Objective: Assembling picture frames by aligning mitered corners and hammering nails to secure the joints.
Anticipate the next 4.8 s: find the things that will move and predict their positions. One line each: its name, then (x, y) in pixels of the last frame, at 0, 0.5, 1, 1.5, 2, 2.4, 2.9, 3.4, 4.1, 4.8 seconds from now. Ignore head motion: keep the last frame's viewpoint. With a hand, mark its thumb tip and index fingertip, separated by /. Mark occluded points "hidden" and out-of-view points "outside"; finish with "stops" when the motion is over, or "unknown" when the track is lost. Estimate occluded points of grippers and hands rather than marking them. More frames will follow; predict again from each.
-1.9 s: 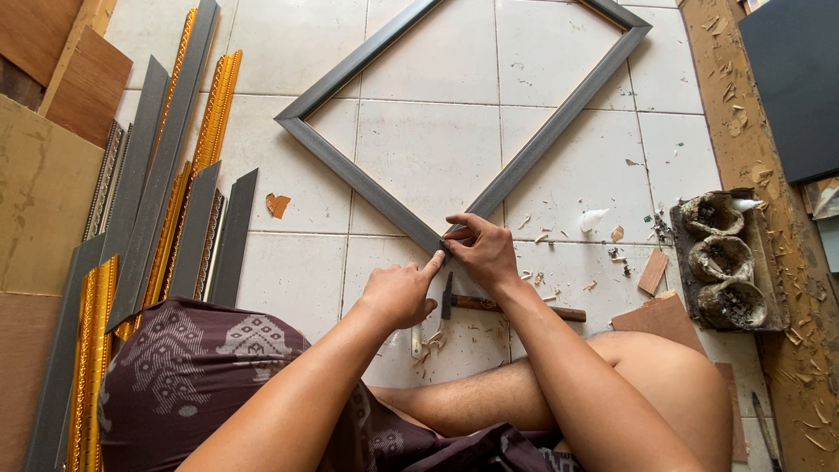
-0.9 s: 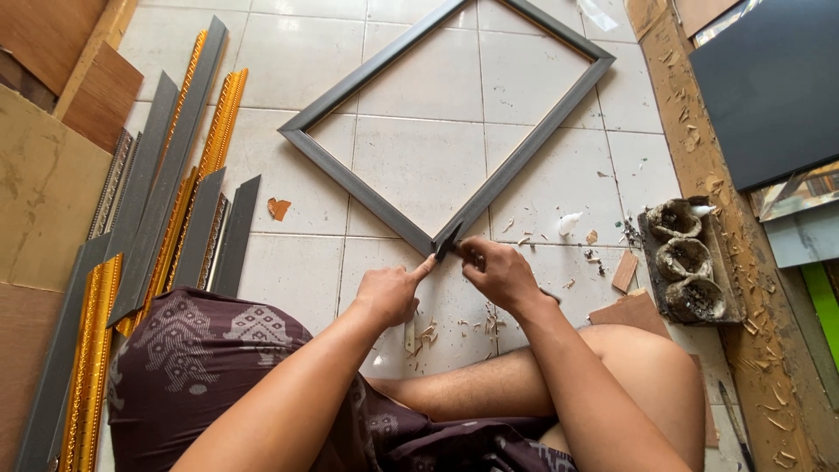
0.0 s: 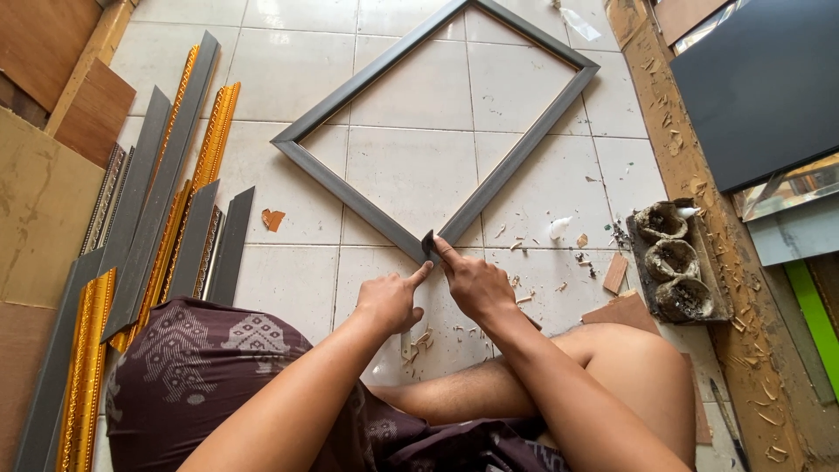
small wooden-handled hammer: (475, 281) (475, 286) (474, 288) (478, 285) (500, 305) stops
small dark nail: hidden hidden hidden hidden hidden (568, 246) (437, 255) (431, 252) stops
right hand: (444, 262)/(432, 237) (446, 270)/(437, 244) (445, 269)/(437, 246) (445, 263)/(443, 247) (580, 252)/(571, 245) (563, 250)/(566, 247) (440, 255)/(438, 250) (430, 250)/(429, 245) (428, 254)/(428, 245) (475, 313)/(480, 294)

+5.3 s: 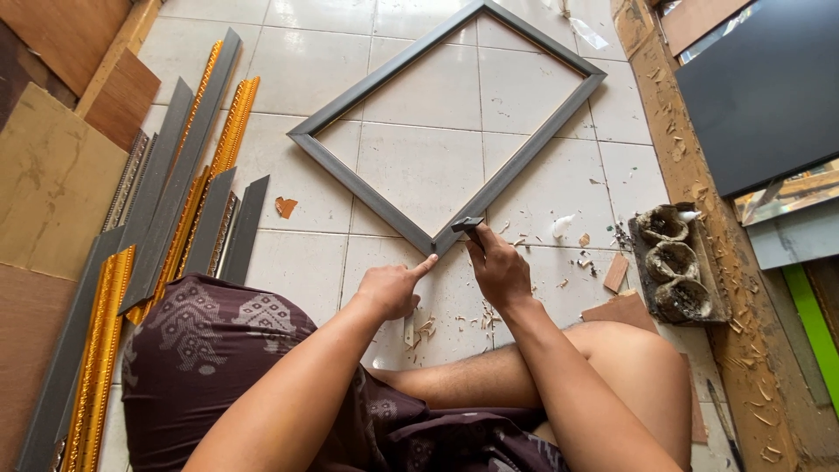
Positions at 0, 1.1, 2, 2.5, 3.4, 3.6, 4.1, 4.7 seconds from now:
small wooden-handled hammer: (501, 271) (483, 270) (484, 258) (482, 268) (481, 272) (479, 275) (478, 274) (483, 268)
right hand: (470, 241)/(469, 229) (451, 251)/(446, 232) (455, 237)/(450, 212) (447, 250)/(438, 228) (448, 251)/(439, 230) (447, 251)/(443, 233) (446, 253)/(442, 231) (456, 244)/(451, 223)

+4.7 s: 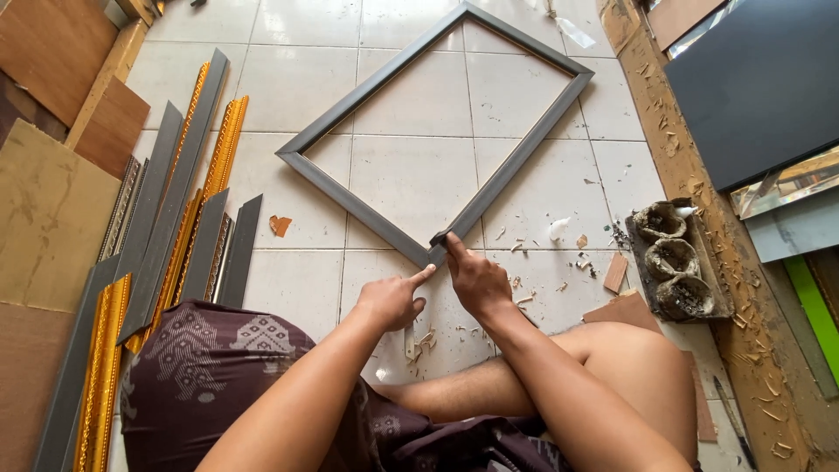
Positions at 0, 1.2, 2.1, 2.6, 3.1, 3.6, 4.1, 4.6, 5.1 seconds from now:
gold picture frame with grey back: (439, 125) (495, 53) (404, 150) (418, 134) (431, 133) (421, 149) (392, 112) (356, 121) (344, 149)
small wooden-handled hammer: (481, 279) (503, 306) stops
left hand: (422, 301)/(432, 268) (538, 111)/(503, 116) (273, 191)/(311, 216) (278, 164)/(314, 201) (321, 179)/(301, 157) (446, 256)/(423, 268) (241, 169)/(286, 167) (310, 154)/(317, 134) (228, 152)/(251, 144)
right hand: (452, 255)/(447, 234) (534, 178)/(515, 178) (542, 210)/(515, 231) (539, 183)/(513, 201) (522, 198)/(500, 213) (475, 224)/(457, 228) (503, 127)/(494, 127) (366, 163)/(369, 156) (520, 197)/(502, 195)

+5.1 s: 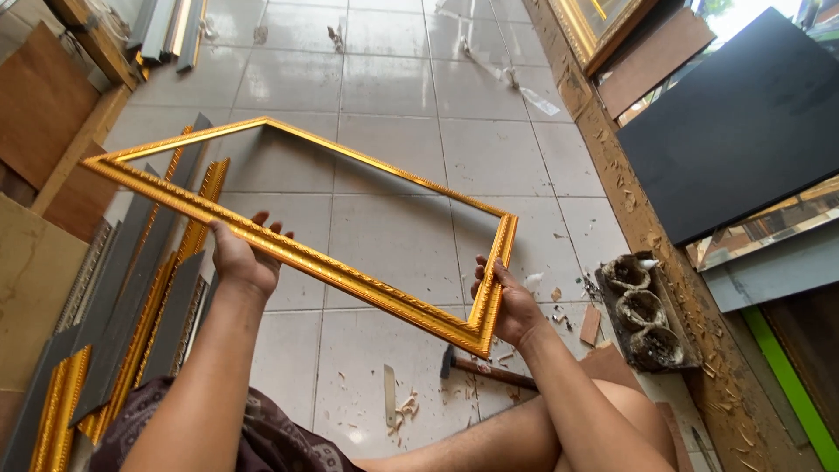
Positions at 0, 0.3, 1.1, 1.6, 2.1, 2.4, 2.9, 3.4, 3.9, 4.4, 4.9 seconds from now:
gold picture frame with grey back: (328, 216) (373, 181) (407, 144) (415, 172) (424, 185) (436, 180) (495, 142) (394, 182) (391, 185) stops
left hand: (211, 223)/(234, 213) (315, 229)/(327, 231) (291, 226)/(313, 217) (296, 228)/(328, 225) (311, 224)/(331, 230) (323, 231)/(324, 236) (426, 295)/(423, 257) (392, 277)/(394, 270) (344, 261)/(346, 264) (339, 274)/(315, 278) (349, 289)/(310, 288)
right hand: (498, 260)/(481, 257) (480, 268)/(469, 253) (443, 277)/(446, 260) (436, 279)/(443, 268) (442, 276)/(449, 267) (442, 279)/(450, 269) (467, 259)/(486, 243) (400, 319)/(402, 279) (468, 289)/(461, 295) (430, 308)/(435, 306) (434, 316)/(439, 308)

